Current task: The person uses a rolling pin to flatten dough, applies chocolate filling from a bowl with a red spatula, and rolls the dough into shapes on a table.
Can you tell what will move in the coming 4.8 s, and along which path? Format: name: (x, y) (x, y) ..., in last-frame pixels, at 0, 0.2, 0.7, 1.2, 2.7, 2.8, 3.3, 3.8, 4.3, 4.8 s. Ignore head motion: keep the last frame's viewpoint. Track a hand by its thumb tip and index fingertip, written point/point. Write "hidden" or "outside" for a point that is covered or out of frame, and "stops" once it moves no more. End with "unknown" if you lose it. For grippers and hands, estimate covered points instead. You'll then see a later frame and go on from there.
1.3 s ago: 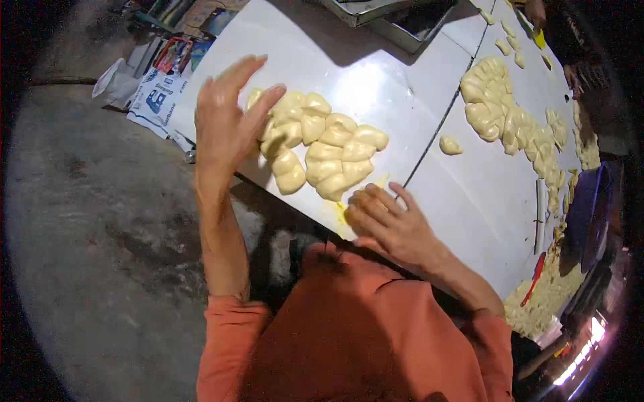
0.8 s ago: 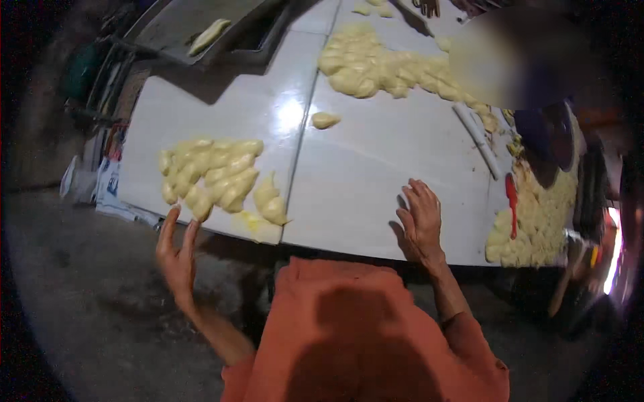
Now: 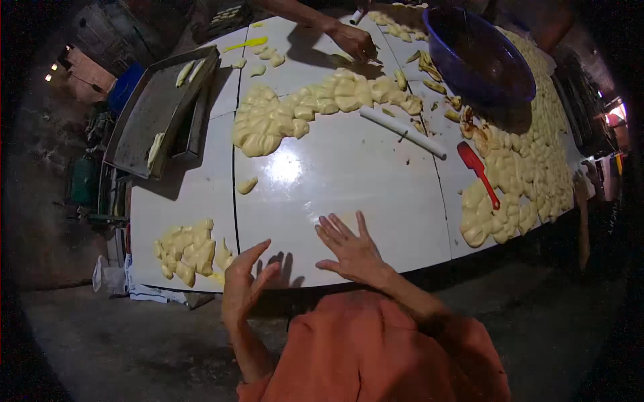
chocolate-stained dough piece: (481, 140) (481, 140) (481, 140) (481, 140) (495, 134) (496, 135) (491, 141) (364, 194) (317, 226) (323, 228)
left hand: (273, 264)/(260, 243) (270, 262)/(258, 241) (273, 239)/(264, 221) (282, 232)/(275, 214) (484, 145)/(483, 137) (482, 144)/(479, 138) (464, 135)/(458, 146) (364, 195)/(354, 179) (311, 227)/(285, 197) (334, 262)/(315, 228)
right hand: (322, 260)/(329, 219) (378, 195)/(392, 172) (408, 120)/(414, 115) (441, 119)/(443, 119) (507, 142)/(504, 134) (510, 138)/(506, 133) (496, 147)/(494, 134) (373, 198)/(367, 188) (324, 223)/(328, 216) (331, 265)/(328, 223)

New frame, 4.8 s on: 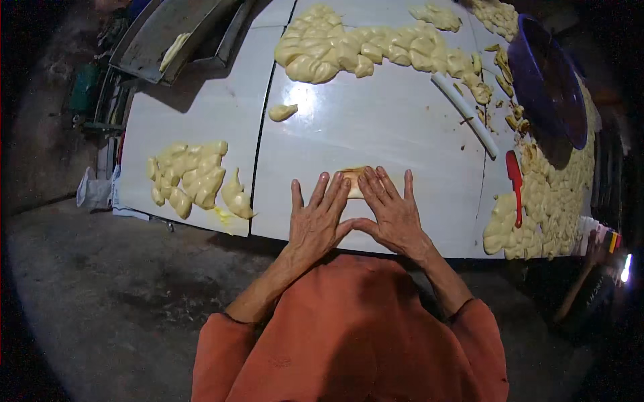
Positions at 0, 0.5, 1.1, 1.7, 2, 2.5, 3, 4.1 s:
white rolling pin: (467, 115) (467, 115) (463, 107) (474, 117) (470, 140) (412, 138) (405, 157) (361, 150)
chocolate-stained dough piece: (353, 182) (362, 179) (364, 181) (361, 170) stops
left hand: (354, 222)/(346, 179) (347, 219)/(347, 182) (352, 209)/(355, 176) (450, 149)/(433, 140) (438, 171)/(428, 163) (394, 174)/(376, 168) (375, 189)/(361, 173) (337, 130)/(329, 105)
right hand: (351, 225)/(360, 178) (398, 189)/(405, 163) (476, 131)/(481, 119) (490, 149)/(511, 130) (462, 128)/(444, 137) (567, 121)/(532, 117) (506, 121)/(502, 122) (375, 121)/(389, 96)

